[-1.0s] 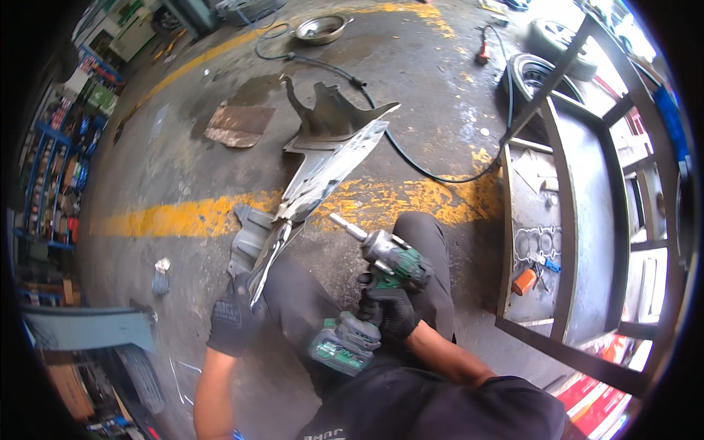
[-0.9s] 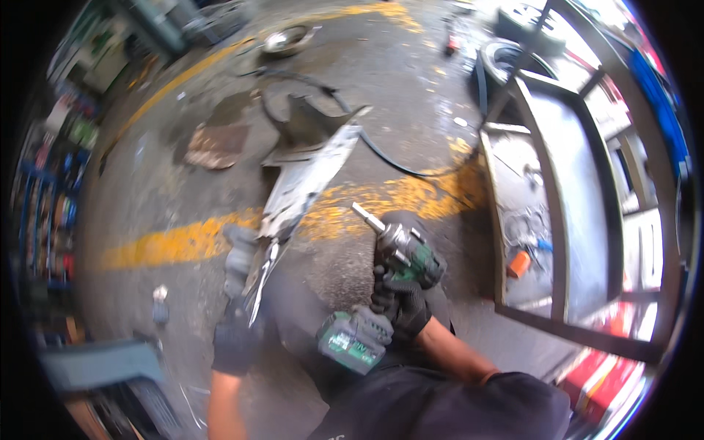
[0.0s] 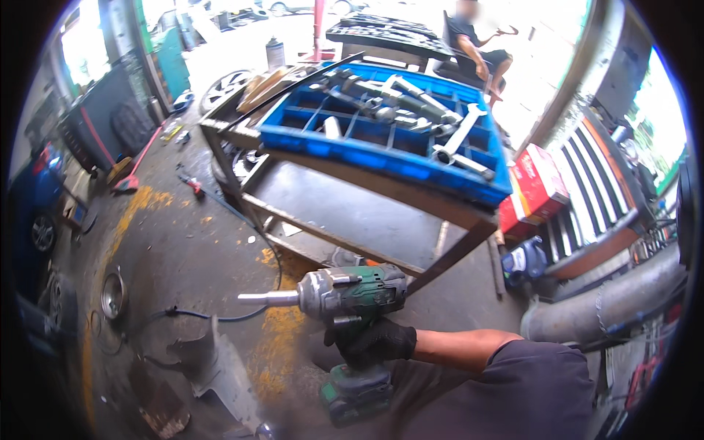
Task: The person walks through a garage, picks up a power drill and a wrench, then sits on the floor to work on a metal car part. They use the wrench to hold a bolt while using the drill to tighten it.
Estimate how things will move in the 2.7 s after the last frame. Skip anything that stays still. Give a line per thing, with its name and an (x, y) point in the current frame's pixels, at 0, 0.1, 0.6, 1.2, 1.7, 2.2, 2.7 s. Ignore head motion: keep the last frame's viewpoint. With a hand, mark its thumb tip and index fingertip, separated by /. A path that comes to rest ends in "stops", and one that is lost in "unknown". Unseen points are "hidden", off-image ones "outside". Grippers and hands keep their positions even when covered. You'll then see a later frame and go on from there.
green cordless impact wrench: (354, 313) (373, 304) (562, 212) (533, 151) (633, 226) (642, 235) (646, 229)
gray metal underbody shield panel: (220, 379) (209, 389) outside outside outside (593, 328) (595, 320)
right hand: (350, 348)/(329, 339) (367, 351)/(340, 332) (561, 230)/(534, 224) (532, 152)/(509, 151) (638, 235)/(623, 224) (645, 240)/(632, 229) (648, 235)/(638, 223)

